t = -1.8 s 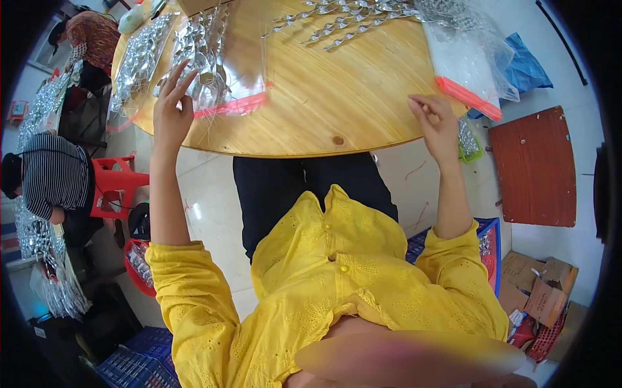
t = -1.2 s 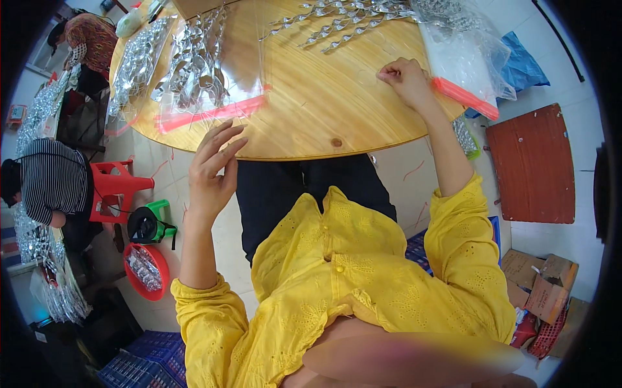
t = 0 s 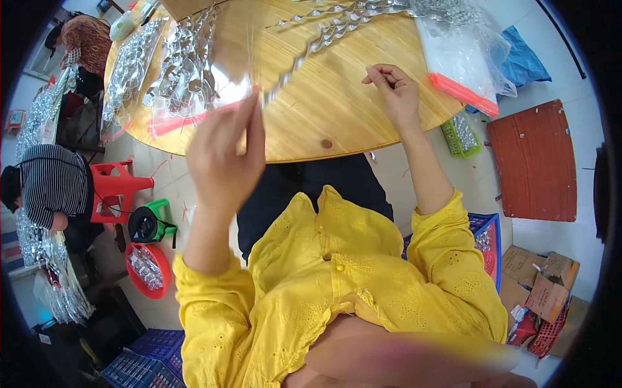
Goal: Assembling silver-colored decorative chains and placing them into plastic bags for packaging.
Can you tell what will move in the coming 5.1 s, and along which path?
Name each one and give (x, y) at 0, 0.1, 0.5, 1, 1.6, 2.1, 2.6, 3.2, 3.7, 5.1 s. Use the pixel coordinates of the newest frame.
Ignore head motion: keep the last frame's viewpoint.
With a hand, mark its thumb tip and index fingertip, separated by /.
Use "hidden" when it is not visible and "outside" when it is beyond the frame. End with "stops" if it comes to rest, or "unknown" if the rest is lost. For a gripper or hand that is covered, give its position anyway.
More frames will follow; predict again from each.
twisted silver metal strip: (299, 63) (283, 97) (264, 116) (263, 166) (279, 173) (282, 173) (285, 180) (281, 179) (285, 183) (286, 190)
thin pale string: hidden hidden hidden (367, 94) (288, 141) (283, 138) (284, 156) (282, 155) (284, 157) (286, 107)
left hand: (257, 111)/(259, 95) (254, 178)/(256, 163) (286, 148)/(260, 118) (290, 87)/(280, 73) (266, 140)/(285, 130) (269, 142)/(290, 128) (270, 147)/(296, 139) (266, 148)/(292, 139) (266, 153)/(289, 142) (274, 97)/(283, 98)
right hand: (371, 73)/(370, 72) (370, 72)/(368, 71) (365, 76)/(363, 74) (365, 78)/(362, 73) (302, 146)/(303, 139) (299, 146)/(296, 144) (296, 148)/(305, 102) (303, 156)/(314, 122) (298, 157)/(307, 126) (314, 119)/(303, 108)

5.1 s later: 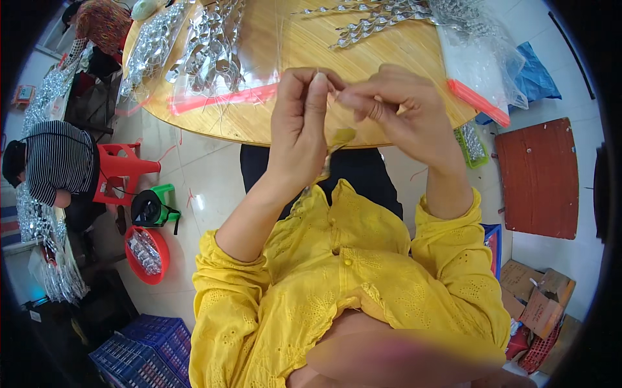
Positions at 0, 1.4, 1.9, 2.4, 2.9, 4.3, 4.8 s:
twisted silver metal strip: (317, 178) (292, 187) (297, 188) (305, 184) hidden (277, 201) (241, 209)
thin pale string: (333, 94) (342, 111) (349, 109) (360, 105) (348, 112) (345, 128) (312, 139)
left hand: (324, 82)/(330, 86) (331, 106)/(334, 111) (341, 106)/(343, 107) (343, 125)/(348, 125) (340, 131)/(347, 116) (316, 144)/(322, 148) (265, 166)/(272, 169)
right hand: (358, 109)/(349, 97) (364, 109)/(363, 103) (362, 112)/(363, 100) (380, 88)/(407, 74) (355, 130)/(386, 117) (387, 112)/(377, 105) (384, 115)/(380, 109)

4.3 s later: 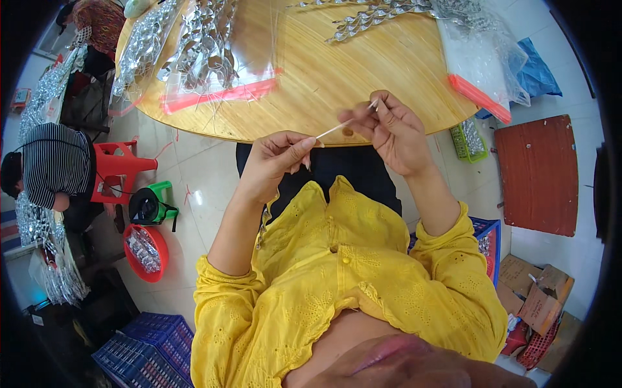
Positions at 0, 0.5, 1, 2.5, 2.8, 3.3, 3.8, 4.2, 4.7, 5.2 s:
twisted silver metal strip: (269, 206) (233, 215) (224, 209) (247, 35) stops
twisted silver metal strip: hidden hidden (364, 26) (364, 26) (362, 25) (375, 39) (358, 74) (358, 74) (367, 57) (317, 127)
thin pale string: (340, 126) (307, 138) (320, 143) hidden hidden hidden hidden hidden hidden hidden
left hand: (311, 143)/(317, 146) (258, 166)/(266, 169) (267, 197)/(272, 194) (309, 54)/(306, 39) (331, 47)/(322, 38) (340, 81)/(331, 83) (296, 327)/(313, 310) (469, 293)/(502, 293) (368, 73)/(366, 55) (297, 170)/(295, 148)
right hand: (384, 109)/(373, 102) (381, 112)/(376, 106) (413, 73)/(410, 68) (377, 49)/(384, 45) (431, 3)/(418, 5) (420, 47)/(420, 39) (420, 66)/(417, 64) (430, 69)/(426, 69) (417, 67)/(414, 66) (405, 77)/(400, 73)

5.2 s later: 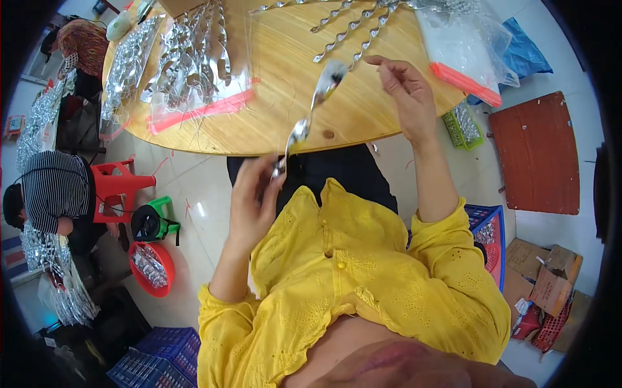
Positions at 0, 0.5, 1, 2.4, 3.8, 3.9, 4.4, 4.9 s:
twisted silver metal strip: (298, 134) (294, 187) (272, 221) (287, 215) (260, 239) (262, 237) (262, 244) (276, 231)
thin pale string: hidden (380, 106) (302, 156) (299, 182) (331, 129) (328, 152) (326, 130) (331, 129)
left hand: (283, 178)/(279, 156) (267, 184)/(265, 166) (270, 163)/(293, 166) (296, 181)/(311, 172) (286, 154)/(291, 150) (299, 143)/(302, 138) (317, 136)/(324, 135) (326, 136)/(331, 133)
right hand: (384, 72)/(379, 69) (318, 130)/(316, 123) (316, 154)/(313, 147) (312, 176)/(316, 130) (390, 103)/(389, 99) (364, 132)/(364, 119) (338, 138)/(334, 123) (337, 139)/(337, 128)

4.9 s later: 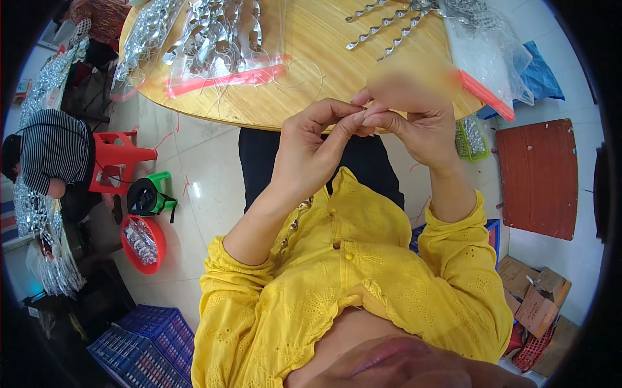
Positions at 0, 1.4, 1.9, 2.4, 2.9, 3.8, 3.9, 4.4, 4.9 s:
twisted silver metal strip: (302, 206) (295, 211) (285, 219) (251, 217) (208, 214) (188, 38) (181, 37) hidden hidden
thin pale string: (366, 112) (357, 139) (362, 136) (335, 159) (356, 169) hidden hidden hidden hidden
thin pale string: (318, 92) (318, 92) (318, 92) (318, 92) (318, 92) (318, 92) (318, 92) (311, 123) (328, 136)
left hand: (361, 118)/(364, 116) (347, 144)/(356, 156) (336, 147)/(347, 151) (285, 185)/(294, 190) (271, 237)/(284, 231) (192, 63)/(207, 43) (193, 69)/(208, 44) (298, 143)/(306, 128) (318, 141)/(320, 140)
right hand: (373, 122)/(374, 112) (368, 149)/(352, 133) (394, 129)/(387, 126) (390, 143)/(384, 140) (430, 112)/(426, 105) (347, 148)/(336, 135) (331, 142)/(315, 136) (327, 135)/(326, 128) (354, 141)/(350, 129)

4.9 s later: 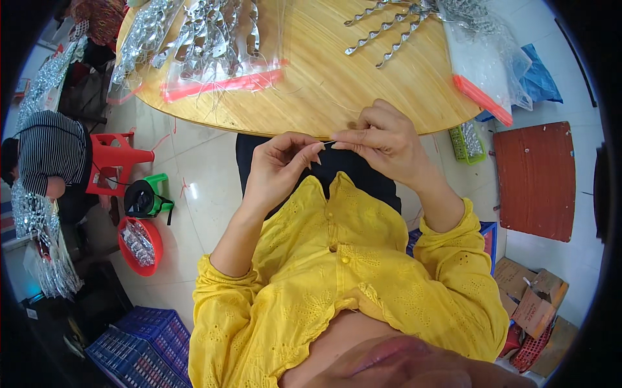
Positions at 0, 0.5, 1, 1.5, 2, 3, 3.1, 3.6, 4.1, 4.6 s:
twisted silver metal strip: (381, 29) (390, 25) (355, 82) (344, 180) (280, 206) (276, 207) (288, 186) (288, 211) (305, 198) (283, 216)
thin pale string: (328, 143) (484, 114) (435, 126) (379, 142) (325, 159) (342, 159) (352, 147) hidden hidden hidden
left hand: (318, 147)/(320, 145) (367, 60)/(355, 47) (312, 129)/(310, 133) (284, 227)/(287, 225) (290, 145)/(313, 147) (283, 144)/(304, 148) (297, 150)/(311, 158) (351, 190)/(347, 183) (313, 191)/(313, 172) (276, 93)/(275, 63)
right hand: (354, 147)/(350, 135) (477, 124)/(478, 115) (445, 105)/(441, 103) (398, 89)/(396, 90) (331, 127)/(331, 122) (338, 122)/(337, 115) (352, 96)/(353, 90) (286, 49)/(286, 38) (263, 62)/(262, 51) (291, 78)/(290, 74)

